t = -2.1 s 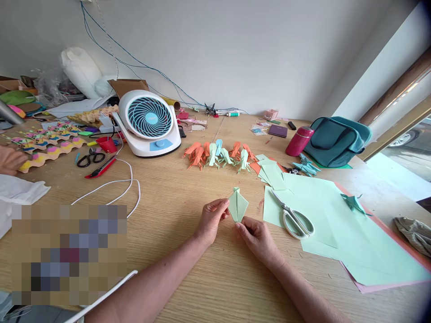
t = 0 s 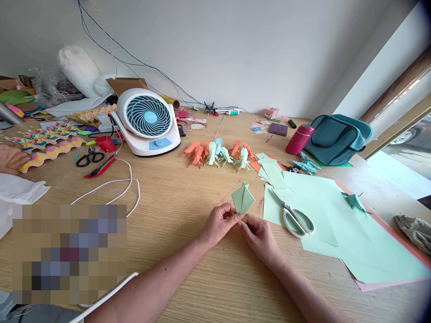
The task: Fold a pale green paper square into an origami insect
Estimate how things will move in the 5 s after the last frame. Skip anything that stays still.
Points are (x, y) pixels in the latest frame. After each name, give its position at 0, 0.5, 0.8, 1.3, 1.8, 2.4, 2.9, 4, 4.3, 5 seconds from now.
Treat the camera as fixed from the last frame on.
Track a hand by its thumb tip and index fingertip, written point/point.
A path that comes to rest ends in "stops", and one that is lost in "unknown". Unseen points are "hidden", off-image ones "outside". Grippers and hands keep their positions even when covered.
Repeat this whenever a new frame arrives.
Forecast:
pale green folded origami paper: (242, 199) (244, 200) (250, 207) (249, 205) (246, 205) stops
left hand: (247, 214)/(234, 221) (243, 216)/(237, 221) (243, 217)/(242, 217) (239, 213)/(235, 213) (235, 209)/(238, 209) (239, 213)/(239, 208) (239, 211)/(238, 207) (239, 212)/(239, 207) (238, 211)/(239, 209) (237, 212)/(238, 212)
right hand: (238, 221)/(244, 235) (253, 211)/(255, 213) (257, 208)/(262, 209) (256, 208)/(263, 210) (252, 211)/(254, 208) (250, 212)/(252, 206) stops

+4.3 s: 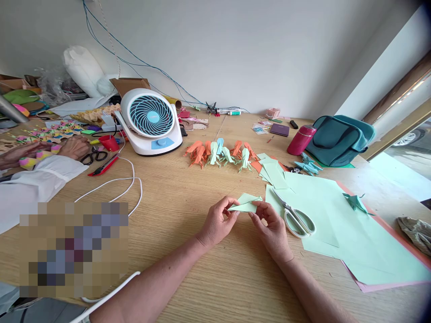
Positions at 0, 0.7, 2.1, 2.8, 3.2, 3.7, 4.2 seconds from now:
pale green folded origami paper: (246, 204) (246, 204) (247, 207) (247, 211) (243, 220) (241, 235) (241, 233)
left hand: (239, 210)/(240, 208) (238, 211)/(240, 211) (244, 222)/(243, 214) (248, 228)/(247, 218) (238, 218)/(242, 211) (241, 229)/(245, 229) (242, 224)/(243, 226)
right hand: (251, 212)/(252, 205) (254, 211)/(254, 203) (257, 209)/(254, 205) (255, 209)/(253, 207) (251, 216)/(250, 220) (251, 229)/(249, 232) (251, 226)/(250, 231)

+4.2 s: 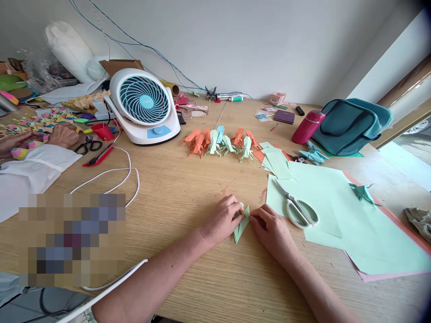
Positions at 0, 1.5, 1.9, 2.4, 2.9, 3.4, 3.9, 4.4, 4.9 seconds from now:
left hand: (242, 215)/(243, 217) (239, 227)/(245, 217) (239, 227)/(245, 218) (235, 225)/(244, 215) (232, 226)/(244, 216) (233, 226)/(246, 215) (229, 227)/(244, 215) stops
right hand: (251, 217)/(250, 222) (250, 212)/(248, 215) (252, 214)/(247, 215) (254, 216)/(245, 214) (254, 218)/(245, 217) (255, 225)/(246, 219) (243, 224)/(240, 207) (241, 220)/(241, 203) (243, 209)/(242, 198)

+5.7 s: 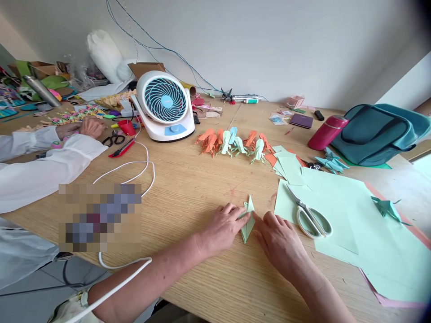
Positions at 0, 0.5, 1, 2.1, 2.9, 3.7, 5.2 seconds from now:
left hand: (236, 227)/(251, 215) (236, 225)/(253, 213) (241, 220)/(247, 219) (242, 210)/(242, 211) (240, 220)/(248, 215) (238, 240)/(248, 213) (242, 245)/(252, 214)
right hand: (258, 229)/(253, 215) (258, 229)/(254, 217) (256, 228)/(247, 219) (254, 226)/(247, 222) stops

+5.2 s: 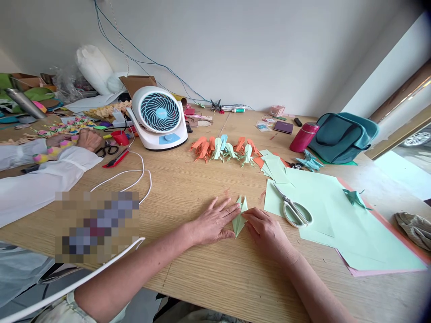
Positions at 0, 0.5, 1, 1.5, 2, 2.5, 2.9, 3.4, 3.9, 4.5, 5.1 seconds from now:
left hand: (238, 239)/(244, 210) (231, 218)/(241, 212) (234, 220)/(242, 205) (236, 215)/(242, 205) (237, 210)/(240, 207) (239, 211)/(240, 207) (241, 212)/(242, 211) (239, 211)/(240, 214) (239, 211)/(240, 214) (235, 212)/(234, 208) (243, 210)/(235, 205)
right hand: (249, 221)/(240, 219) (249, 221)/(241, 216) (247, 224)/(240, 221) (247, 224)/(238, 219) (249, 226)/(240, 222) (250, 222)/(241, 219) (252, 222)/(243, 219) (252, 239)/(237, 226) (252, 236)/(240, 230) (251, 215)/(248, 215) (249, 210)/(249, 204)

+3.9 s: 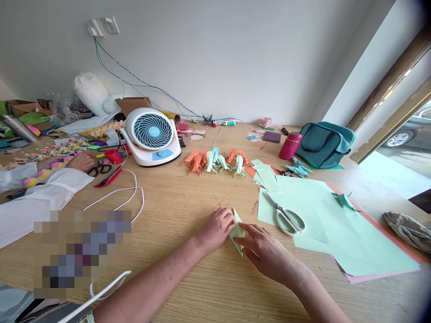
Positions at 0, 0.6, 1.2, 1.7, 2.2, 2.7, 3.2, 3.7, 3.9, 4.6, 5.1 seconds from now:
pale green folded origami paper: (237, 233) (236, 231) (235, 228) (233, 236) (232, 241) (229, 247) (229, 252) (230, 252) (233, 241) (239, 232) (237, 239)
left hand: (233, 224)/(234, 226) (229, 225)/(228, 221) (235, 222)/(228, 218) (238, 228)/(228, 225) (236, 226)/(227, 228) (236, 223)/(221, 232) (233, 219)/(218, 230) (229, 214)/(224, 230) (223, 211)/(231, 223) (239, 229)/(226, 233) (238, 230)/(226, 234)
right hand: (247, 249)/(234, 244) (245, 227)/(242, 227) (241, 222)/(242, 215) (235, 228)/(239, 231) (228, 236)/(238, 244) (226, 245)/(238, 250) (226, 245)/(243, 250) (226, 246)/(243, 251) (230, 234)/(241, 245) (236, 227)/(240, 234) (240, 225)/(244, 235)

